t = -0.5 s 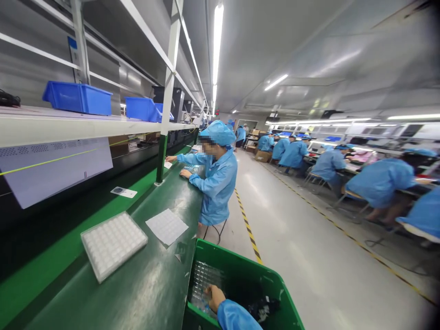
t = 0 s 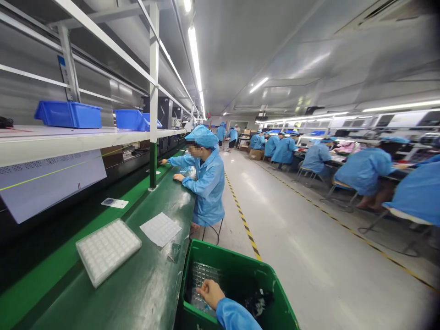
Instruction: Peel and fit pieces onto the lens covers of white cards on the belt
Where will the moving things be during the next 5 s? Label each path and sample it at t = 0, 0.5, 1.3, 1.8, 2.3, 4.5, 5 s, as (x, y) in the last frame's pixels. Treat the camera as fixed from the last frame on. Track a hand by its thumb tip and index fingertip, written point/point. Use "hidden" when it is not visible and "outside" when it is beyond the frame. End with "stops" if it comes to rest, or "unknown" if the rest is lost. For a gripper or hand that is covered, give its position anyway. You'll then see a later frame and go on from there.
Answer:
right hand: (195, 288)/(197, 287) (183, 260)/(181, 263) (111, 272)/(113, 270) (114, 274)/(110, 271) (110, 279)/(107, 278) unknown

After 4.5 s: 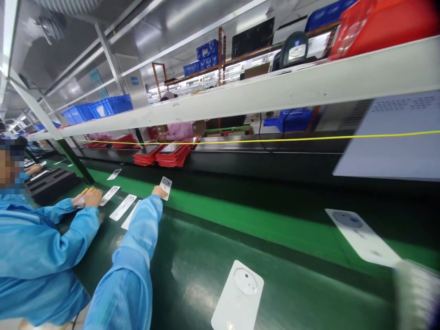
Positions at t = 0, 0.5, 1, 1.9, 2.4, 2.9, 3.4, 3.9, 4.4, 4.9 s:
white card with round lens cover: (238, 298) (238, 298) (247, 310) outside outside outside outside stops
white card with blue-dotted lens cover: hidden (192, 254) (202, 260) stops

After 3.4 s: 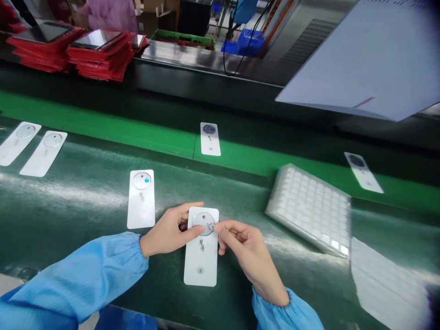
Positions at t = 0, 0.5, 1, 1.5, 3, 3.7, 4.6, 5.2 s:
white card with round lens cover: (201, 247) (198, 246) (199, 247) (200, 246) (244, 119) (230, 107) stops
white card with round lens cover: (210, 138) (210, 138) (210, 138) (210, 138) (210, 138) (169, 107) (224, 254) (227, 252)
left hand: (206, 230)/(206, 205) (208, 230)/(210, 228) (210, 232)/(209, 231) (208, 231)/(209, 230) (204, 116)/(196, 109) (157, 102)/(152, 99) (221, 221)/(219, 216) (219, 221)/(218, 212)
right hand: (214, 226)/(211, 233) (214, 226)/(211, 232) (211, 226)/(210, 232) (210, 226)/(212, 234) (218, 216)/(196, 209) (221, 210)/(197, 214) (220, 221)/(210, 218) (235, 223)/(229, 231)

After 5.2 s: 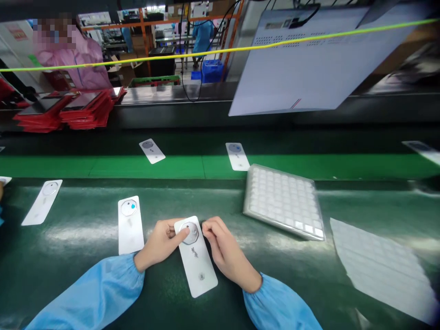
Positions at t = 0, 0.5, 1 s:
white card with round lens cover: (196, 257) (198, 252) (199, 247)
left hand: (193, 232)/(197, 224) (190, 228)/(188, 223) (189, 226)/(181, 218)
right hand: (207, 230)/(204, 239) outside outside

